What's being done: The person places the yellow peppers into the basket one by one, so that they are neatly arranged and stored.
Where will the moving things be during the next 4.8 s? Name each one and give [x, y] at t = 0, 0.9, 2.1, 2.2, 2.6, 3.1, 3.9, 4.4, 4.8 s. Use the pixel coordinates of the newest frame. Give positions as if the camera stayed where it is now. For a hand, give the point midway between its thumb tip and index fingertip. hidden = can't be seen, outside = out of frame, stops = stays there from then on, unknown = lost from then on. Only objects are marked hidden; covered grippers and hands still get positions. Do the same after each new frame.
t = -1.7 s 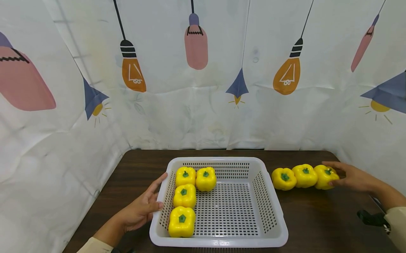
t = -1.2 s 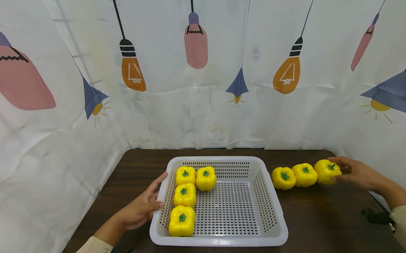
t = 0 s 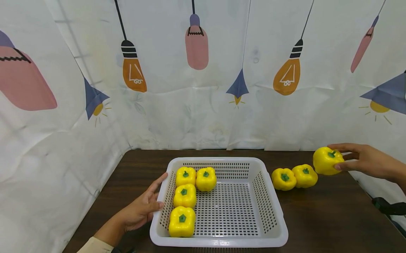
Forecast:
yellow bell pepper: [328, 161] [303, 158] [276, 166] [274, 167] [266, 168] [254, 170] [237, 174] [230, 176] [225, 178]
right hand: [327, 157] [304, 156] [275, 165] [272, 166] [264, 167] [253, 169] [234, 174] [226, 175] [221, 177]

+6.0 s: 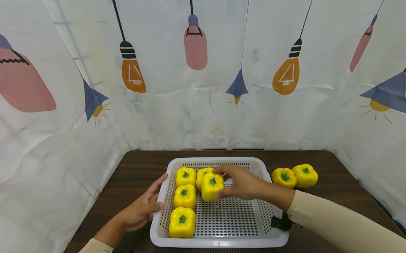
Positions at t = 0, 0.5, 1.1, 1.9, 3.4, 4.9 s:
yellow bell pepper: [213, 187] [208, 191] [207, 195] [206, 198] stops
right hand: [208, 186] [204, 190] [201, 195] [201, 200] [245, 169] [296, 164]

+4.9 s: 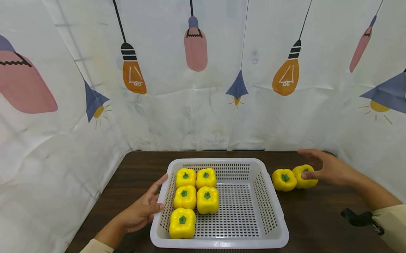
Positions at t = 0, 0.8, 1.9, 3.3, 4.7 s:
yellow bell pepper: [305, 176] [305, 176] [305, 178] [307, 165] [284, 176]
right hand: [297, 164] [302, 172] [304, 175] [308, 164] [283, 174]

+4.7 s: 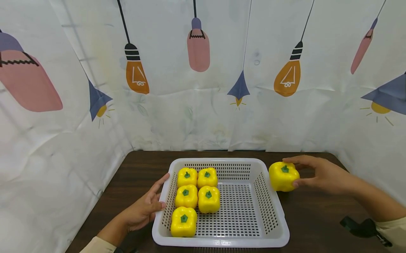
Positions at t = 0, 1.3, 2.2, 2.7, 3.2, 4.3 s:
yellow bell pepper: [284, 176] [260, 190] [245, 201] [237, 206] [227, 213] [213, 219]
right hand: [284, 175] [259, 189] [243, 202] [234, 208] [223, 215] [209, 220]

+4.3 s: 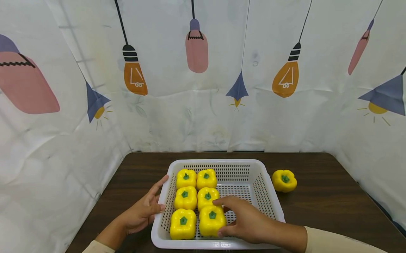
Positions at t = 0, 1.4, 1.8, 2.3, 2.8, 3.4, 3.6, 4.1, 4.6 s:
right hand: [209, 221] [207, 223] [220, 206] [247, 179] [267, 171] [279, 174] [280, 178] stops

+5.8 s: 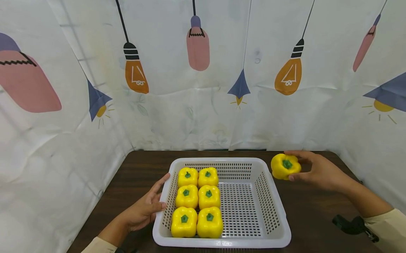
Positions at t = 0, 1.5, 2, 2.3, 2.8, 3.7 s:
yellow bell pepper: [285, 167] [247, 186] [240, 191] [237, 192] [235, 196] [234, 196]
right hand: [283, 166] [242, 185] [234, 192] [231, 194] stops

